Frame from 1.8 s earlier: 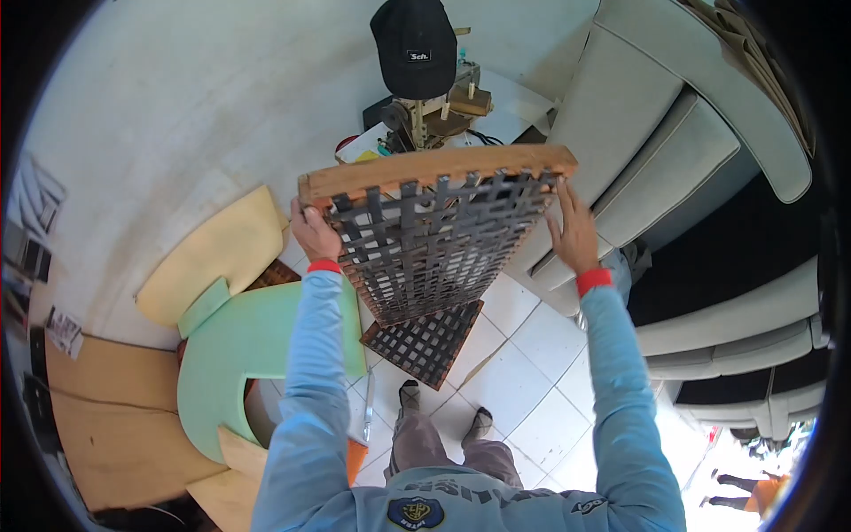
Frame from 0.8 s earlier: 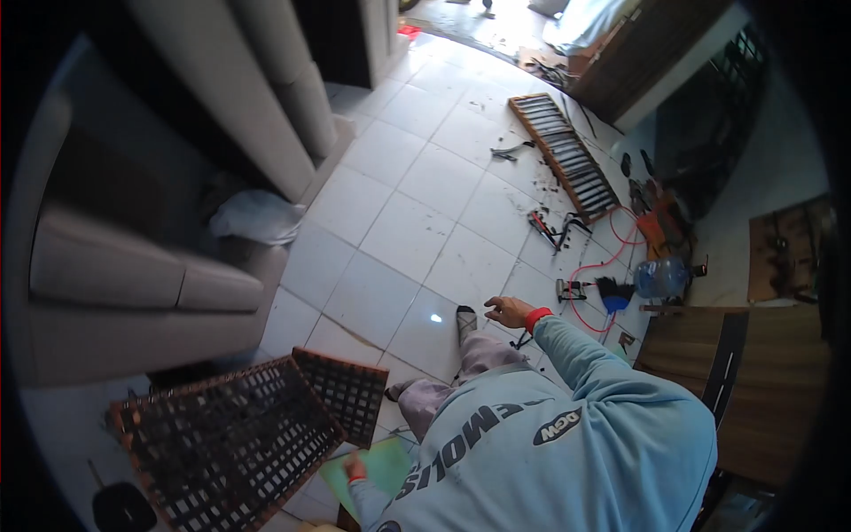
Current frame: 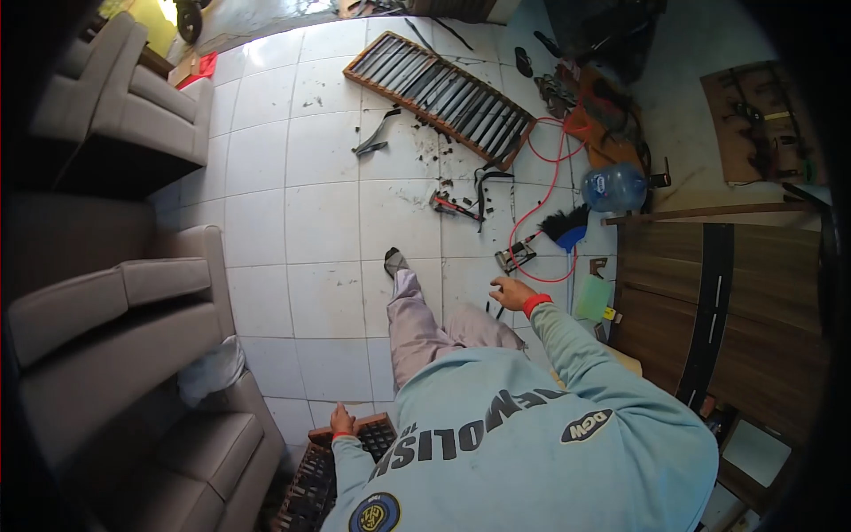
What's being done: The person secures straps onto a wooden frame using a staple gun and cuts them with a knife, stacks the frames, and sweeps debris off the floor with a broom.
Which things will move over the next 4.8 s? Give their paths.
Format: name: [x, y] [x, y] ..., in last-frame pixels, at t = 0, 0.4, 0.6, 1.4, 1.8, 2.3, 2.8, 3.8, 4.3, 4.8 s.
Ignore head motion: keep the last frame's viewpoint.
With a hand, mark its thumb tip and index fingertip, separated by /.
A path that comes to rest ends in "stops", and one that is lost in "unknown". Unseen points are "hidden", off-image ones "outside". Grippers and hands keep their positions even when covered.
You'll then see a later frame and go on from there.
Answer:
wooden frame with parallel straps: [441, 96] [441, 96] [441, 96] [441, 96] [472, 123] [461, 93] [478, 32] [342, 360] [332, 463] [325, 515]
black rubber strap: hidden hidden hidden [478, 181] [407, 154] stops
left hand: [338, 401]/[342, 405] [334, 224]/[331, 228] [379, 204]/[371, 211] [529, 236]/[501, 248] [524, 243]/[500, 258] [523, 245]/[499, 264] [507, 260]/[497, 270] [433, 403]/[432, 398] [385, 479]/[382, 483] outside
right hand: [493, 293]/[494, 281] [553, 213]/[554, 208] [557, 188]/[558, 185] [500, 156]/[496, 151] [512, 152]/[510, 149] [526, 141]/[524, 138] outside [296, 469]/[313, 437] outside outside

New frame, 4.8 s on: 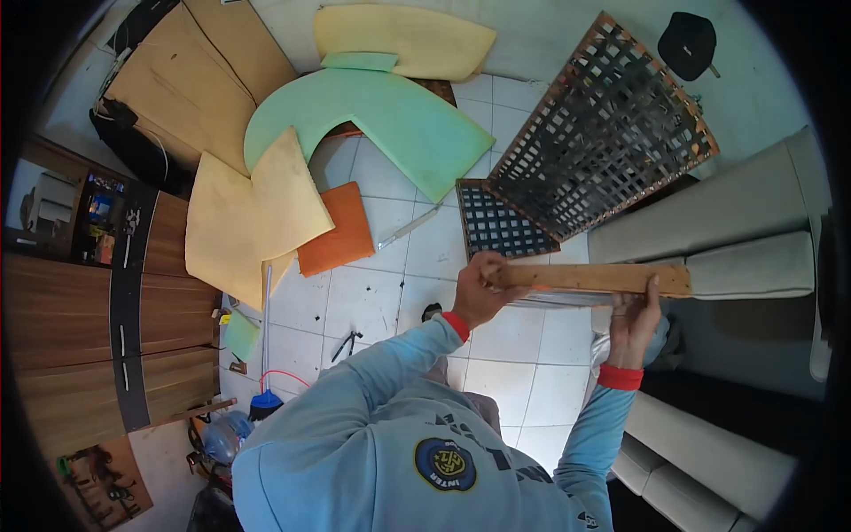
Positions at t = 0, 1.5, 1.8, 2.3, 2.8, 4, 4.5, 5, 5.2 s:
wooden frame with parallel straps: [585, 281] [538, 158] stops
left hand: [520, 288]/[506, 261] [444, 216]/[442, 205] [432, 241]/[430, 236] unknown
right hand: [659, 278]/[645, 266] [457, 410]/[448, 411] [389, 398]/[382, 398] unknown

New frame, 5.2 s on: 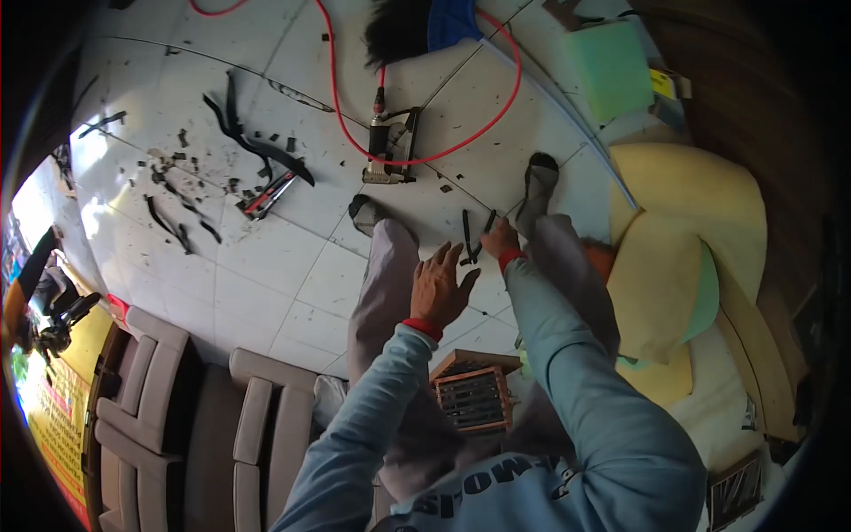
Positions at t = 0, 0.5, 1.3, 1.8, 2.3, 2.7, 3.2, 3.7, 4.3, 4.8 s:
blue broom with black bristles: [485, 43] [485, 43] [485, 43] [485, 43] [485, 43] [490, 20] [538, 11] outside outside hidden
pneumatic staple gun: [391, 145] [391, 145] [380, 154] [413, 131] outside stops
black pincers: [475, 239] [492, 196] outside stops
red air hose: [332, 80] [332, 80] [332, 80] [332, 80] [332, 80] [332, 80] outside outside outside outside
left hand: [476, 274]/[459, 246] [476, 208]/[464, 192] [440, 204]/[433, 191] [432, 200]/[430, 188] [449, 195]/[447, 186] [469, 200]/[453, 185] [481, 56]/[461, 63] outside unknown
right hand: [482, 231]/[498, 220] [474, 197]/[500, 196] [377, 138]/[374, 135] [425, 121]/[414, 99] [562, 43]/[580, 30] [552, 96]/[560, 88] [608, 143]/[608, 107] [604, 137]/[607, 106] [573, 139]/[585, 108] unknown

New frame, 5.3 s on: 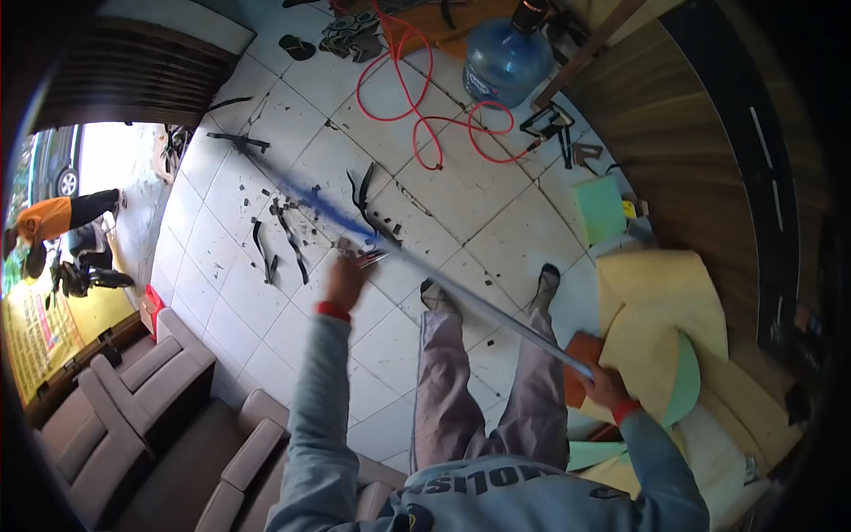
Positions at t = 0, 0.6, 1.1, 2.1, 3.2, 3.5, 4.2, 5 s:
blue broom with black bristles: [406, 259] [438, 309] [286, 288] [572, 353] [508, 463] [543, 473] [479, 496] [471, 488]
left hand: [366, 271]/[364, 260] [322, 371]/[324, 369] [328, 403]/[331, 400] [302, 370]/[303, 369] [309, 419]/[309, 409] [263, 415]/[261, 401] [245, 401]/[244, 391] [325, 457]/[321, 448]
right hand: [580, 372]/[585, 362] [483, 336]/[486, 336] [444, 337]/[458, 309] [529, 371]/[536, 360] [472, 473]/[483, 457] [503, 452]/[511, 444] [443, 481]/[454, 473] [426, 492]/[433, 486]

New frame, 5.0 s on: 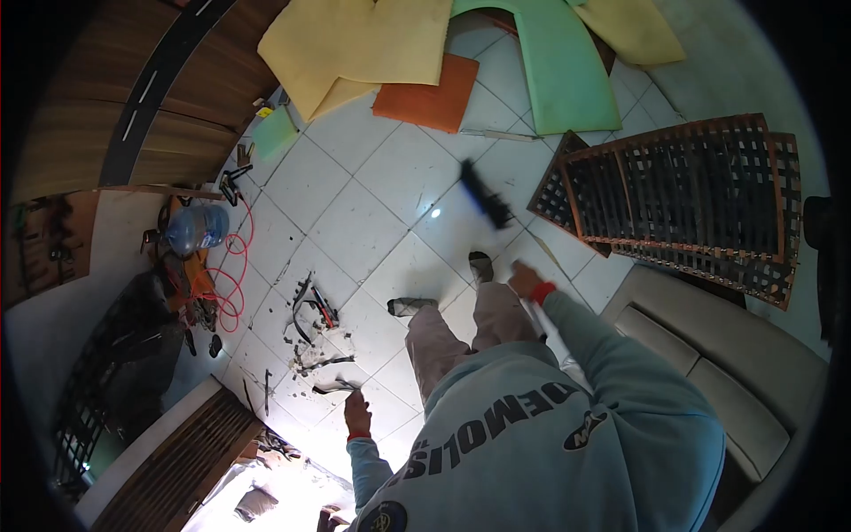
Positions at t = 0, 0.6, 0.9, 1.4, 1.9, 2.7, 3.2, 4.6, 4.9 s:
blue broom with black bristles: [489, 219] [440, 220] [433, 286] [309, 348] [271, 330] [290, 404] [310, 374] [269, 381] [242, 365]
left hand: [357, 391]/[362, 391] outside outside outside [402, 466]/[411, 465] [313, 385]/[320, 383] [320, 351]/[323, 347] [285, 362]/[286, 355] [328, 403]/[334, 398]
right hand: [515, 281]/[510, 270] [545, 281]/[537, 263] [483, 318]/[484, 314] [374, 358]/[370, 346] [303, 345]/[309, 343] [320, 343]/[324, 342] [318, 304]/[324, 304] [292, 363]/[292, 355] [264, 378]/[260, 363]

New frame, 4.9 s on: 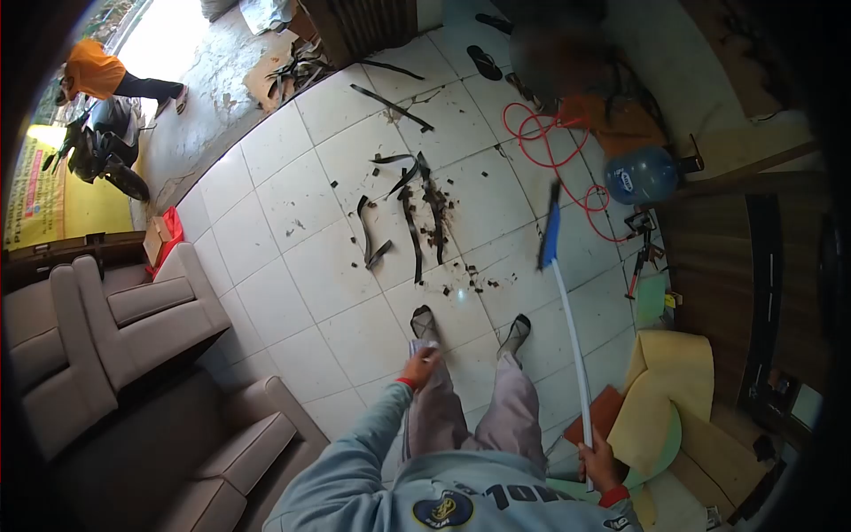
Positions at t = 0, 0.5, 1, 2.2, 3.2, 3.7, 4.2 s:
blue broom with black bristles: [561, 290] [466, 338] [516, 348] [556, 230] [367, 31] [381, 18] [347, 37]
left hand: [437, 356]/[433, 351] [323, 436]/[324, 439] [318, 417]/[317, 412] [331, 351]/[329, 349] [385, 305]/[387, 314] [368, 375]/[372, 380] [361, 344]/[366, 348]
right hand: [580, 445]/[585, 422] [449, 389]/[445, 388] [547, 474]/[551, 449] [545, 285]/[544, 284] [459, 38]/[452, 44] [390, 42]/[395, 44] [443, 47]/[438, 48]

